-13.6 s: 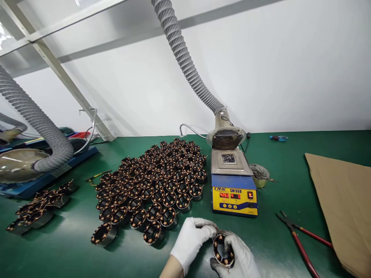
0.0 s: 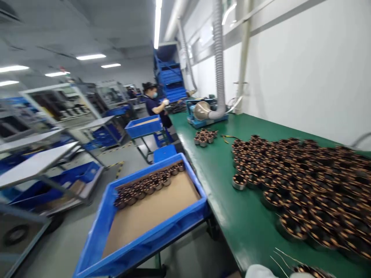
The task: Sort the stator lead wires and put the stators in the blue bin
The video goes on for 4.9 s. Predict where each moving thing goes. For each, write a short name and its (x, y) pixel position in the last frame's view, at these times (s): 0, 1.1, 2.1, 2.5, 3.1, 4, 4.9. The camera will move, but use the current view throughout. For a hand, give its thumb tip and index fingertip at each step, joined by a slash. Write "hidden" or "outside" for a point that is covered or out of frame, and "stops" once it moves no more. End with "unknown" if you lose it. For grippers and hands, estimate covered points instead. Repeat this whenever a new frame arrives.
copper-wound stator with lead wires: (292, 227) (292, 227) outside outside outside outside outside

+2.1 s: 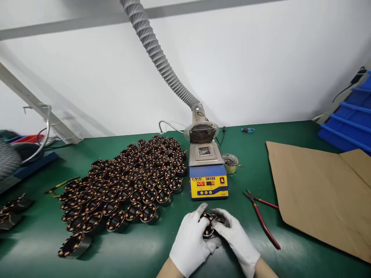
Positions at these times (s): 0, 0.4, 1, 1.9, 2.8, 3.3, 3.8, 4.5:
copper-wound stator with lead wires: (209, 225) (204, 228) (207, 228) (200, 235) (208, 225) (203, 230) (202, 235) (200, 234)
left hand: (214, 237)/(211, 221) (217, 245)/(214, 241) (209, 259)/(205, 210) (177, 205)/(180, 200) (210, 242)/(206, 211) (193, 210)/(195, 204) (194, 212)/(197, 204) (187, 203)/(187, 201)
right hand: (213, 221)/(211, 212) (221, 210)/(223, 212) (211, 216)/(198, 219) (202, 226)/(193, 226) (211, 212)/(198, 215) (206, 220)/(194, 227) (196, 239)/(200, 225) (197, 240)/(197, 226)

